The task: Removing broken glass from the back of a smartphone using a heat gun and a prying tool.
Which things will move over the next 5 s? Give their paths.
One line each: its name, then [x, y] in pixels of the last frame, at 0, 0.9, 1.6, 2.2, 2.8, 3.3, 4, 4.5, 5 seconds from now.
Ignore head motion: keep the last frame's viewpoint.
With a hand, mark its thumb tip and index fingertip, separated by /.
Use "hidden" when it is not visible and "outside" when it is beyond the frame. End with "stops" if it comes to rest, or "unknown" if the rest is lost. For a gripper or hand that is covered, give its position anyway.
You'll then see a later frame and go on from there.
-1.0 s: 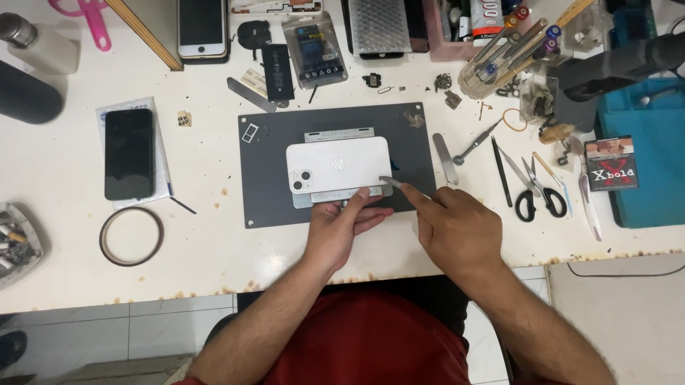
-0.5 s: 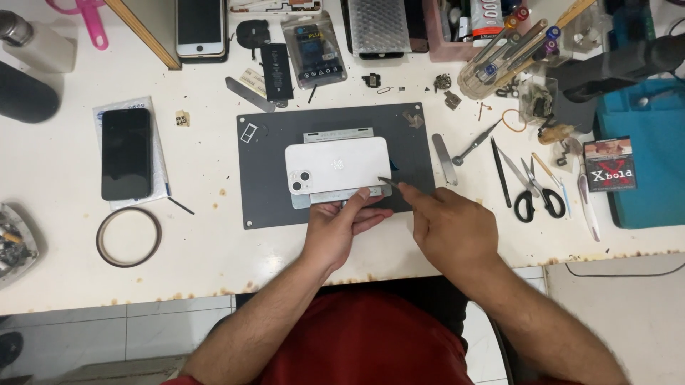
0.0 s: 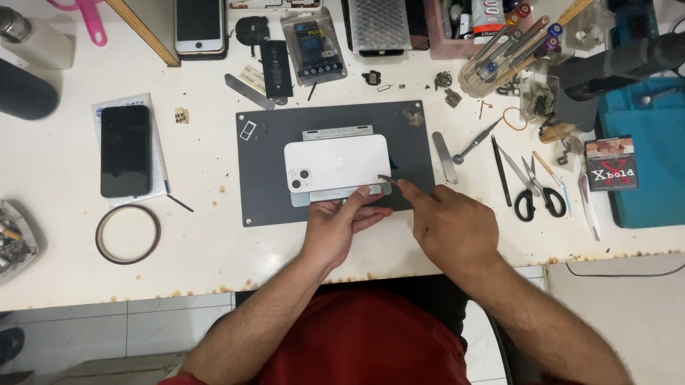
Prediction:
metal scalpel prying knife: [405, 187] [412, 184] [404, 180] [408, 193] [410, 191] [409, 186] [533, 170] [639, 217] [611, 140]
left hand: [370, 185]/[375, 191] [367, 186]/[373, 191] [368, 186]/[374, 192] [368, 185]/[375, 191] [368, 184]/[376, 191] [370, 183]/[376, 190] [359, 191]/[375, 200] [349, 235]/[363, 219] [353, 252]/[353, 251]
right hand: [423, 205]/[408, 187] [428, 202]/[412, 185] [423, 202]/[407, 183] [415, 210]/[404, 187] [416, 211]/[404, 186] [415, 204]/[405, 183] [509, 176]/[514, 181] [615, 199]/[609, 219] [570, 147]/[584, 142]

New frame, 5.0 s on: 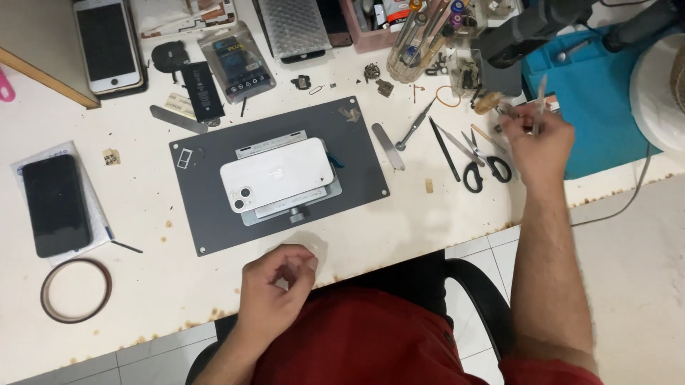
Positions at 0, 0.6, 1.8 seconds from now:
metal scalpel prying knife: [539, 104] [475, 121] [372, 152]
small amber needle-tip bottle: [488, 103] [443, 125] [348, 165]
left hand: [312, 262]/[313, 262] [248, 248]/[242, 247] [243, 239]/[242, 238]
right hand: [506, 118]/[517, 110] [440, 138]/[440, 122] [347, 152]/[343, 155]

